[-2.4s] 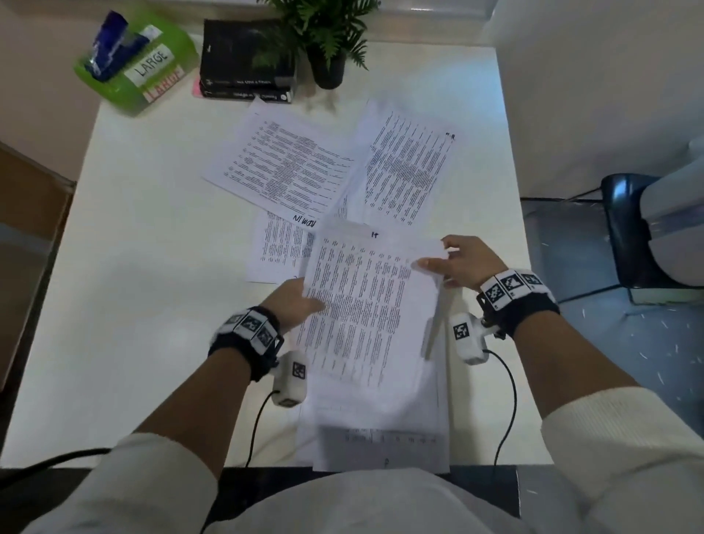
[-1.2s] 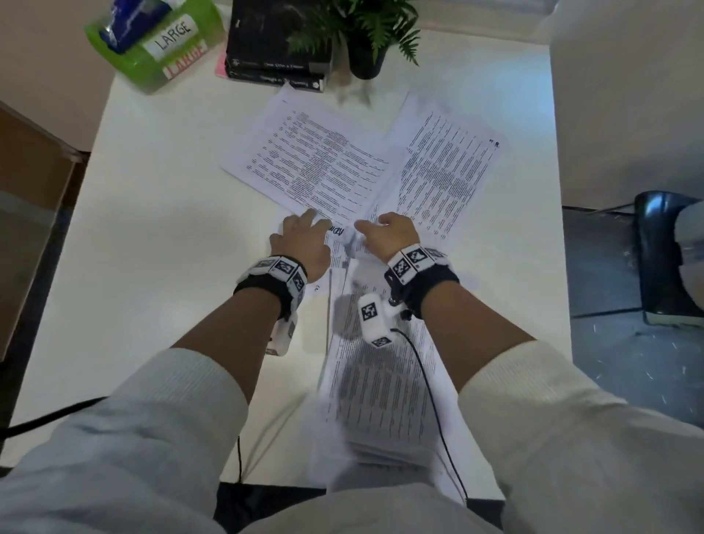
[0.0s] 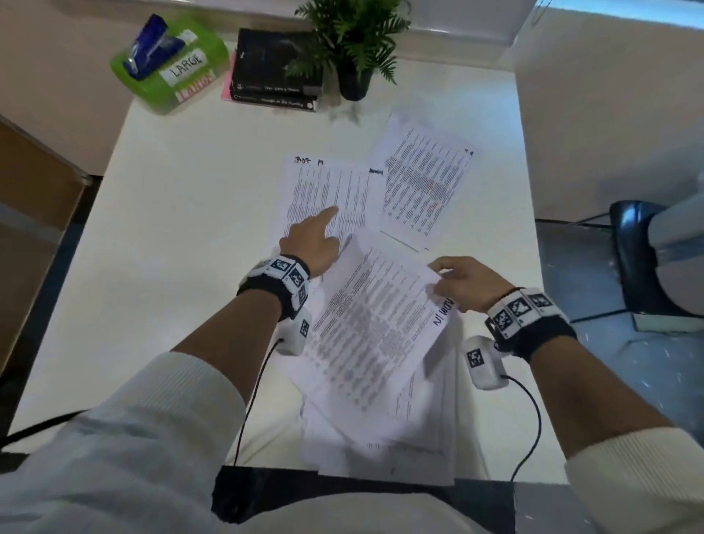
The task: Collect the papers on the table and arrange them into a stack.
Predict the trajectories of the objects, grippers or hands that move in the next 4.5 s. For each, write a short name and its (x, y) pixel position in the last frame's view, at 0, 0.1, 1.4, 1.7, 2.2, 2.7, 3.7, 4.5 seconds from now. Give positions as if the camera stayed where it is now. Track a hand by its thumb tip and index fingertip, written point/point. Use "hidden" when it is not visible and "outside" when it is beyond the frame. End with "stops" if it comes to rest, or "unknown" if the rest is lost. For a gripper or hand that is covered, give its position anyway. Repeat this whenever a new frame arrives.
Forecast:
printed sheet marked ADMIN: (368, 330) (379, 328) (375, 352) (375, 352) (375, 352) (375, 352) hidden hidden
printed sheets with handwritten task heading: (328, 215) (328, 215) (328, 215) (282, 192) (284, 194) (325, 143) (390, 323) (384, 383)
left hand: (332, 240)/(334, 209) (338, 255)/(340, 225) (301, 233)/(282, 212) (301, 229)/(275, 205) (275, 216)/(278, 207) (286, 172)/(293, 151) (357, 274)/(336, 233) (353, 200)/(342, 178)
right hand: (430, 290)/(429, 287) (444, 289)/(433, 279) (360, 229)/(380, 236) (350, 229)/(364, 236) (341, 231)/(362, 236) (375, 168)/(388, 173) (444, 298)/(455, 305) (424, 211)/(440, 225)

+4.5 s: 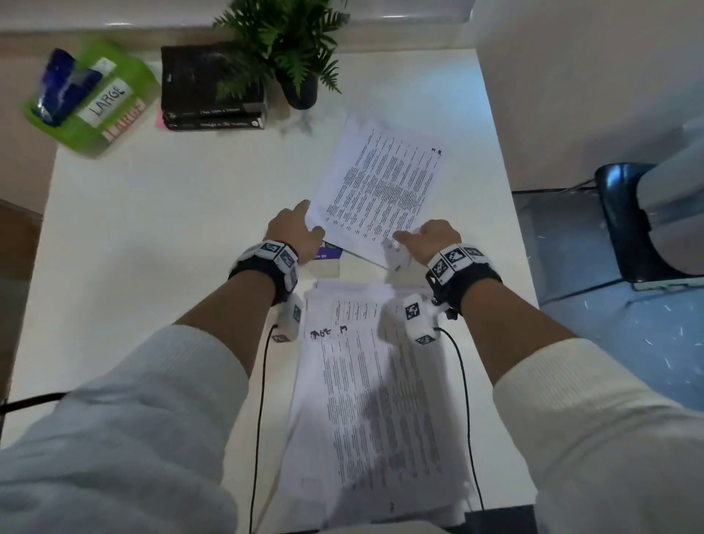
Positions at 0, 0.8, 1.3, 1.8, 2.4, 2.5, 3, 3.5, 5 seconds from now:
stack of printed papers: (374, 407) (374, 407) (374, 407) (374, 407) (374, 407) (374, 407) (374, 407) (374, 407) (359, 369)
printed sheets marked H.R.: (382, 189) (373, 186) (367, 188) (377, 212) (369, 185) (369, 184) (365, 189) (373, 262) hidden
left hand: (317, 227)/(302, 202) (326, 216)/(294, 191) (311, 227)/(316, 211) (316, 232)/(326, 216) (347, 204)/(300, 178) (345, 205)/(296, 182) (344, 203)/(300, 190) (316, 236)/(315, 242) (343, 355)/(284, 343)
right hand: (394, 230)/(415, 239) (384, 235)/(405, 241) (403, 230)/(415, 242) (409, 246)/(423, 247) (377, 211)/(397, 206) (380, 211)/(395, 202) (385, 206)/(402, 205) (407, 272)/(407, 255) (391, 370)/(422, 375)

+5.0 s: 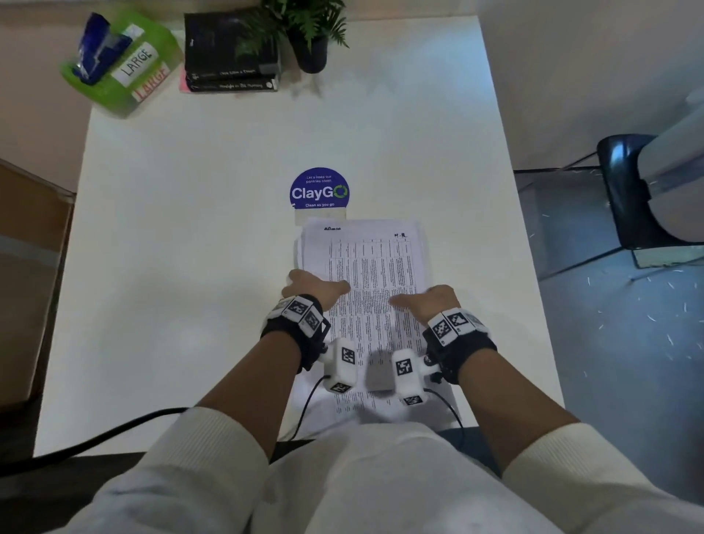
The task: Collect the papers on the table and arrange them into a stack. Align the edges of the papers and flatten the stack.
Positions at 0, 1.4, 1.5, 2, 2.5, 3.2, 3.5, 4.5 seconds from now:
stack of printed papers: (363, 314) (363, 139) (365, 119) (368, 178) (377, 168) (373, 174) (376, 136) (372, 177)
left hand: (348, 285)/(295, 279) (308, 150)/(286, 130) (309, 140)/(288, 118) (312, 169)/(294, 154) (310, 135)/(289, 110) (334, 151)/(278, 110) (309, 133)/(300, 121) (286, 123)/(286, 129)
right hand: (391, 300)/(420, 306) (412, 170)/(411, 150) (410, 150)/(414, 124) (425, 190)/(439, 194) (437, 171)/(444, 162) (426, 152)/(431, 129) (441, 115)/(450, 92) (431, 152)/(429, 157)

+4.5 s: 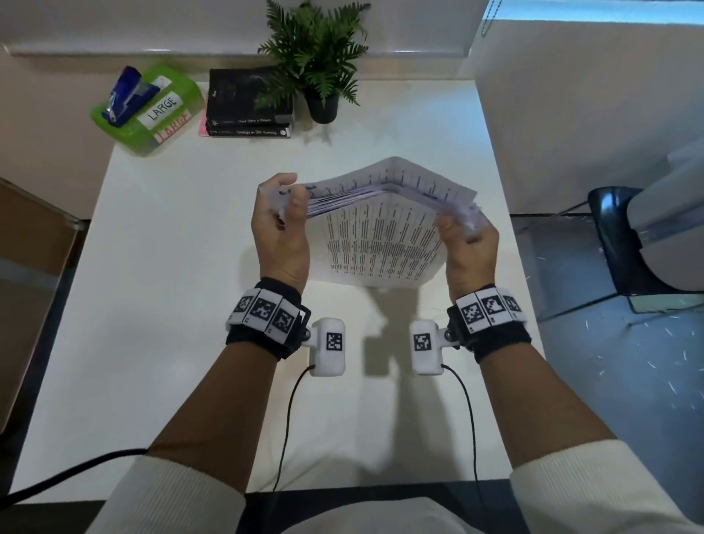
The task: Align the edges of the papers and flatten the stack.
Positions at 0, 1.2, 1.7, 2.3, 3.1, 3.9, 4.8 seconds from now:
stack of printed papers: (380, 224) (370, 208) (352, 217) (351, 233) (354, 234) (356, 239) (362, 219)
left hand: (305, 178)/(303, 181) (303, 208)/(281, 174) (293, 187)/(273, 174) (288, 193)/(279, 191) (319, 178)/(226, 156) (343, 188)/(244, 138) (312, 233)/(306, 216)
right hand: (437, 208)/(434, 210) (422, 227)/(439, 209) (396, 223)/(410, 192) (393, 248)/(409, 237) (392, 250)/(408, 235) (390, 243)/(401, 238) (406, 226)/(416, 218)

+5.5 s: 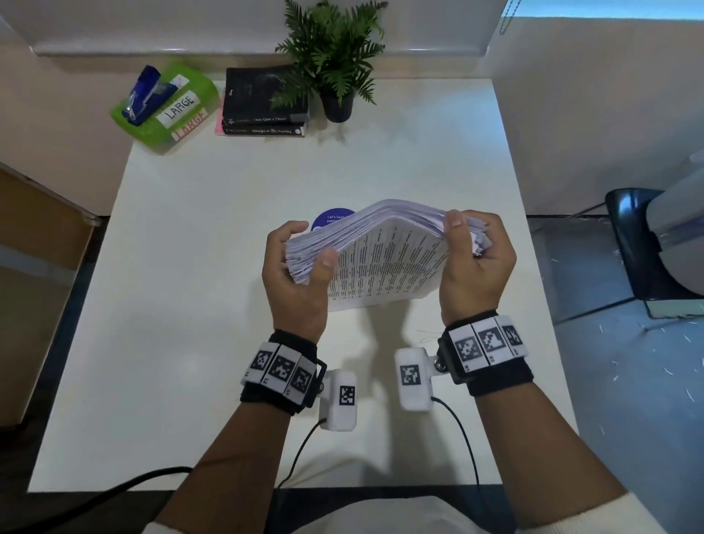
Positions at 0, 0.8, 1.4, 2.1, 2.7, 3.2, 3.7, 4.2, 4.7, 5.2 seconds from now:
stack of printed papers: (385, 251) (386, 251) (382, 254) (390, 248) (375, 308) (375, 310) (385, 253) (373, 278) (373, 242) (382, 271)
left hand: (325, 246)/(310, 230) (312, 222)/(312, 229) (300, 206)/(308, 224) (349, 260)/(338, 238) (335, 329)/(322, 288) (340, 324)/(329, 302) (335, 233)/(312, 164) (317, 281)/(317, 256) (312, 264)/(308, 243) (314, 291)/(321, 268)
right hand: (454, 216)/(452, 222) (455, 209)/(458, 215) (434, 234)/(456, 199) (435, 216)/(440, 203) (408, 303)/(430, 287) (399, 312)/(418, 290) (425, 252)/(415, 222) (425, 302)/(427, 271) (433, 265)/(440, 251) (445, 282)/(442, 264)

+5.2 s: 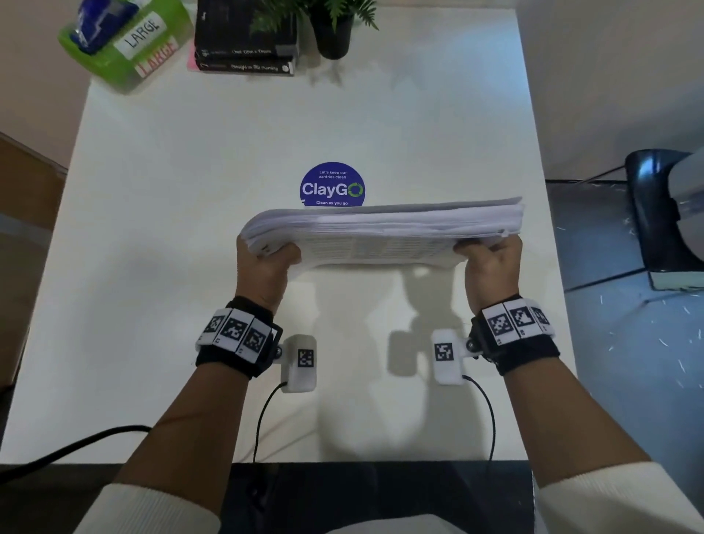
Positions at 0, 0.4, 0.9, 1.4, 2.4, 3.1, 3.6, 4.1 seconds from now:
stack of printed papers: (380, 232) (382, 234) (381, 224) (390, 225) (398, 240) stops
left hand: (298, 255)/(307, 228) (299, 250)/(302, 244) (296, 243)/(302, 235) (314, 252)/(305, 221) (278, 208)/(302, 220) (293, 207)/(300, 213) (298, 206)/(301, 213) (327, 249)/(325, 232)
right hand: (452, 247)/(451, 226) (439, 249)/(442, 228) (445, 237)/(444, 213) (451, 251)/(457, 220) (449, 254)/(480, 219) (506, 224)/(490, 232) (503, 224)/(489, 221) (454, 248)/(470, 234)

